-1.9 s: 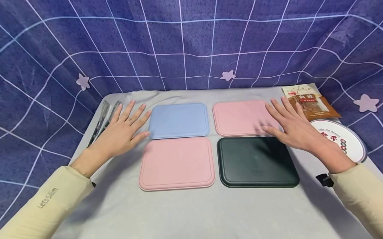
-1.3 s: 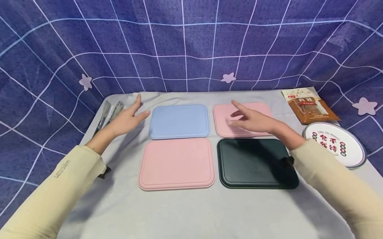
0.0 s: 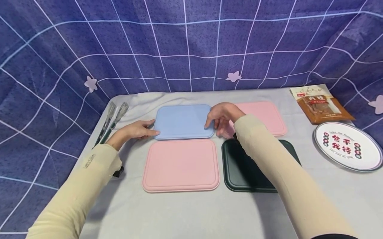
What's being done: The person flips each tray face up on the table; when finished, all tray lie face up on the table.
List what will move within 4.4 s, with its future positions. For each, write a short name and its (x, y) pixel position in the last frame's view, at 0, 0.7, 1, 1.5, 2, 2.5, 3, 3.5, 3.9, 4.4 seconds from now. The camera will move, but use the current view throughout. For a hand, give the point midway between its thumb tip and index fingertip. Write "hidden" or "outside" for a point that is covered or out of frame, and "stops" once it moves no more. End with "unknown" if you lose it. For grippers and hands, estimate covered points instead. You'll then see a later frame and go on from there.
light blue tray: (184, 121) (184, 122) (184, 122) (183, 120) (182, 117) (180, 111) (179, 107) (181, 105) (186, 106) (187, 107)
left hand: (153, 125) (152, 125) (151, 124) (150, 122) (151, 112) (151, 100) (152, 94) (157, 89) (162, 91) (164, 90)
right hand: (204, 125) (207, 127) (207, 119) (208, 118) (208, 118) (205, 118) (202, 117) (192, 74) (166, 71) (166, 74)

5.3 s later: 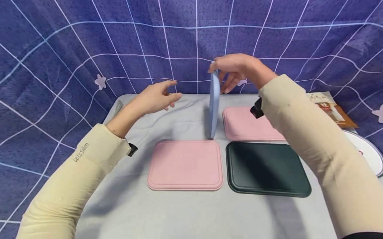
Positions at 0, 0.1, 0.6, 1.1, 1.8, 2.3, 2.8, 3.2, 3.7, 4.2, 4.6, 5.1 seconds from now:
light blue tray: (214, 102) (219, 101) (215, 93) (207, 102) (197, 109) (193, 115) (190, 119) stops
left hand: (175, 88) (173, 91) (166, 101) (167, 105) (160, 110) (157, 115) (157, 118) (156, 121) stops
right hand: (207, 65) (217, 63) (238, 70) (232, 83) (226, 102) (219, 109) (216, 115) (215, 117) stops

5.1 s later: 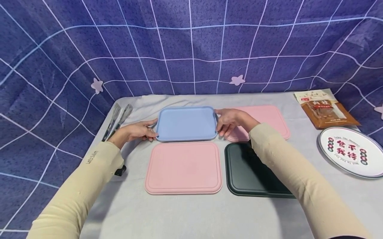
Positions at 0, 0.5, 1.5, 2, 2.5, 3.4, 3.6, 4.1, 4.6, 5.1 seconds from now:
left hand: (154, 126) (154, 126) (155, 126) (155, 124) (180, 110) (220, 134) (220, 135) (221, 127) (222, 124) (226, 116)
right hand: (211, 119) (212, 119) (212, 119) (213, 118) (253, 108) (278, 121) stops

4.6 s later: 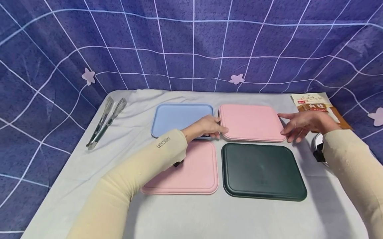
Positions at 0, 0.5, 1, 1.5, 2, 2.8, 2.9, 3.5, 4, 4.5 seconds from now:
pink tray: (251, 123) (254, 119) (255, 114) (256, 111) (258, 110) (264, 111) (264, 110) (266, 113) stops
left hand: (220, 123) (225, 116) (232, 107) (239, 105) (242, 104) (244, 98) (245, 97) (248, 99) (248, 94) (250, 93)
right hand: (276, 123) (278, 122) (276, 122) (275, 122) (275, 120) (241, 80) (239, 82) (240, 89) (243, 88) (246, 85)

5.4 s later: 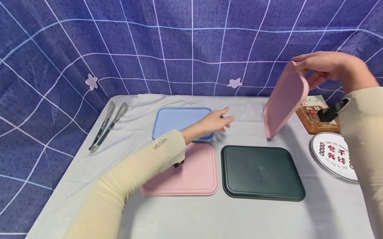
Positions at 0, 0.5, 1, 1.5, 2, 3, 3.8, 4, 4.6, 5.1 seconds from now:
pink tray: (285, 100) (276, 104) (266, 108) (259, 112) (254, 118) (249, 123) stops
left hand: (228, 111) (223, 115) (220, 114) (220, 113) (217, 116) (216, 120) stops

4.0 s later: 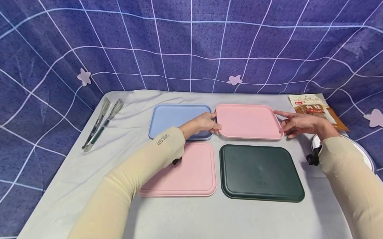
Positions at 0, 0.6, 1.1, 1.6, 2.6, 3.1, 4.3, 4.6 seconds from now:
left hand: (215, 119) (215, 121) (216, 122) (216, 126) (215, 127) (203, 115) (136, 161) (138, 165)
right hand: (274, 121) (274, 122) (275, 122) (274, 121) (272, 122) (273, 122) (210, 156) (207, 164)

